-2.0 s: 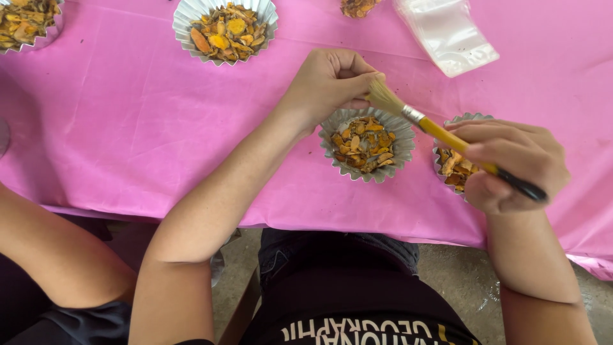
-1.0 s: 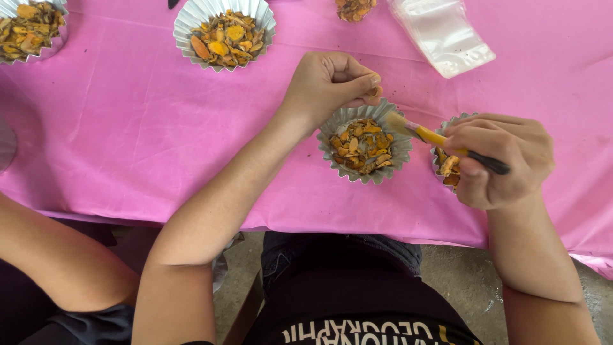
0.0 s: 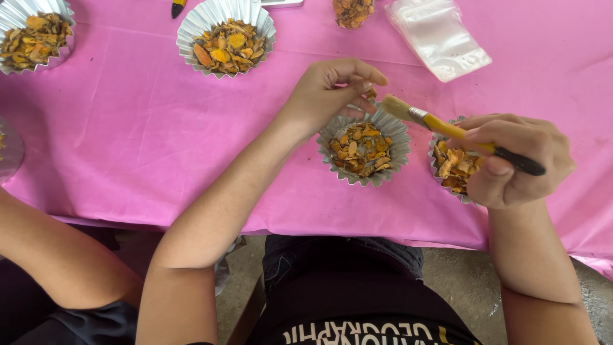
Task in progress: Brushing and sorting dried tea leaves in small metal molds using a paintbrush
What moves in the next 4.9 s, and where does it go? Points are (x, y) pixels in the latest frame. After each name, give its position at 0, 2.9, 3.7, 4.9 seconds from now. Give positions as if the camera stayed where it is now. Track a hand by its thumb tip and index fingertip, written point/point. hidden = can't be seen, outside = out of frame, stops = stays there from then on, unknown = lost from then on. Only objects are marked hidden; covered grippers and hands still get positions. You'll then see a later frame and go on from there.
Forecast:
yellow-handled paintbrush: (456, 133) (488, 132) (436, 127) (473, 128)
elongated orange dried slice: hidden (359, 122) (365, 95) (382, 70)
left hand: (368, 85)/(383, 82) (349, 119)/(354, 122) (361, 88)/(362, 90) (371, 78)/(372, 74)
right hand: (502, 167)/(483, 134) (560, 203)/(521, 147) (485, 171)/(469, 140) (543, 151)/(512, 123)

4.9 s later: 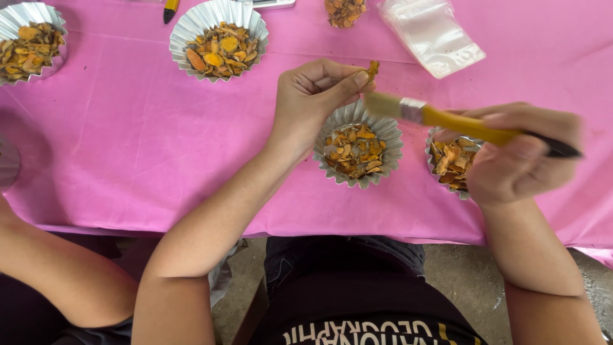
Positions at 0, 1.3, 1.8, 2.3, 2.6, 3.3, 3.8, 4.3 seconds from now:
yellow-handled paintbrush: (465, 125) (456, 131) (483, 119) (446, 133) (444, 121) (449, 128) (472, 117) (524, 107)
elongated orange dried slice: (373, 70) (368, 66) (369, 71) (366, 63) (365, 61) (367, 64) (371, 79) (380, 111)
left hand: (362, 78)/(363, 74) (358, 77)/(357, 67) (359, 78)/(360, 74) (357, 74)/(359, 72) (355, 74)/(357, 69) (358, 74)/(360, 71) (363, 80)/(365, 76) (389, 116)/(373, 110)
right hand: (534, 146)/(503, 118) (526, 151)/(498, 129) (556, 159)/(522, 123) (503, 160)/(479, 128) (507, 150)/(482, 123) (507, 148)/(483, 120) (534, 166)/(496, 131) outside/(573, 90)

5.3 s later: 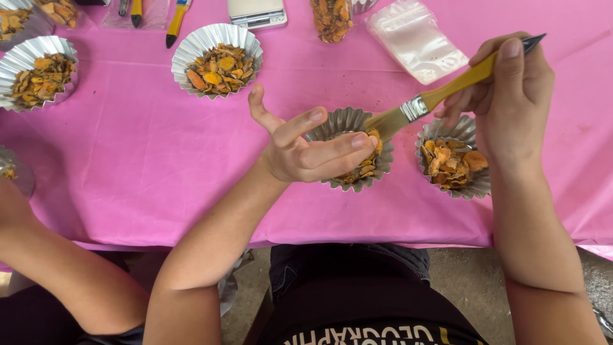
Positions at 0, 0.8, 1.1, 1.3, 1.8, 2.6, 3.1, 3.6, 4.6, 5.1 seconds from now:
yellow-handled paintbrush: (452, 88) (513, 59) (534, 49) (501, 69) (477, 97) (422, 121) (432, 127) (447, 109) (424, 128) (401, 132)
bright orange dried slice: hidden hidden hidden hidden hidden (344, 121) (346, 118) (357, 114) (344, 103) (344, 100)
left hand: (376, 136)/(369, 141) (439, 149)/(459, 147) (332, 123)/(339, 122) (331, 156)/(340, 139) (327, 133)/(335, 136) (344, 117)/(350, 110) (345, 117)/(350, 111) (351, 120)/(353, 114) (341, 89)/(346, 90) (340, 89)/(345, 93)

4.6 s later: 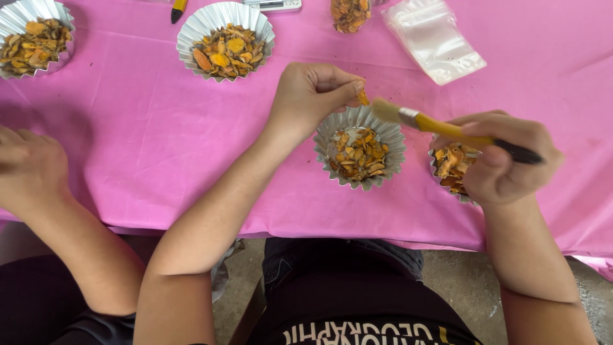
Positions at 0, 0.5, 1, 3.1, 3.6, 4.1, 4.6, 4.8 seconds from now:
yellow-handled paintbrush: (450, 131) (426, 134) (451, 137) hidden hidden hidden (489, 129) (476, 144)
fluted metal mold with dried slices: (359, 148) (359, 148) (359, 148) (381, 156) stops
left hand: (362, 83)/(366, 84) (361, 82)/(365, 87) (366, 91)/(370, 90) (355, 125)/(365, 127) (369, 185)/(368, 175) (391, 128)/(392, 134) (389, 102)/(391, 100) (389, 104)/(392, 103)
right hand: (498, 162)/(474, 130) (469, 158)/(450, 132) (499, 174)/(468, 139) unknown

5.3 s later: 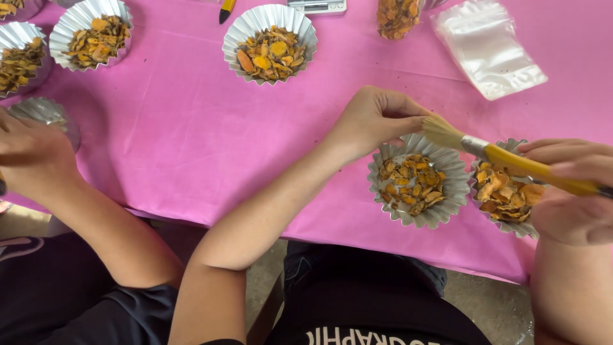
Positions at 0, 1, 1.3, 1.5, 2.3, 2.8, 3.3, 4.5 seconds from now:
yellow-handled paintbrush: (522, 164) (521, 158) (531, 156) (521, 161) (551, 151) (525, 170) (545, 167) (531, 172)
tiny dark yellow dried slice: (426, 123) (425, 112) (428, 116) (430, 117) (437, 128) (439, 122) (439, 118) (443, 114)
left hand: (427, 121)/(432, 119) (428, 114)/(430, 115) (428, 113)/(429, 114) (428, 112)/(430, 114) (437, 122)/(437, 123) (438, 118)/(439, 121) (438, 116)/(437, 117) (442, 111)/(443, 113)
right hand: (604, 212)/(560, 170) (567, 196)/(566, 172) outside/(558, 167) (605, 191)/(555, 156) outside/(574, 160) (597, 205)/(550, 164) outside/(578, 177) outside/(580, 180)

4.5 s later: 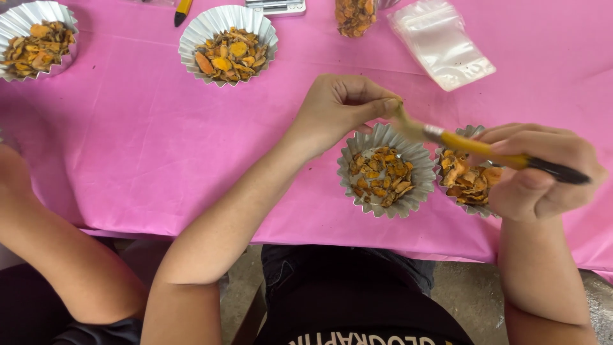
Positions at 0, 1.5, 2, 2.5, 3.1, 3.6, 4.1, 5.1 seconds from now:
yellow-handled paintbrush: (481, 150) (519, 96) (493, 111) (527, 100) (558, 89) (534, 141) (496, 150) (523, 129)
tiny orange dried slice: hidden hidden hidden hidden hidden (392, 129) (388, 110) hidden
left hand: (397, 100)/(399, 102) (396, 101)/(402, 89) (396, 98)/(405, 85) (476, 158)/(530, 153) (335, 160)/(352, 168) (392, 130)/(395, 134) (392, 112)/(400, 97) (405, 119)/(421, 128)
right hand: (553, 183)/(523, 154) outside/(566, 81) (565, 101)/(519, 93) unknown

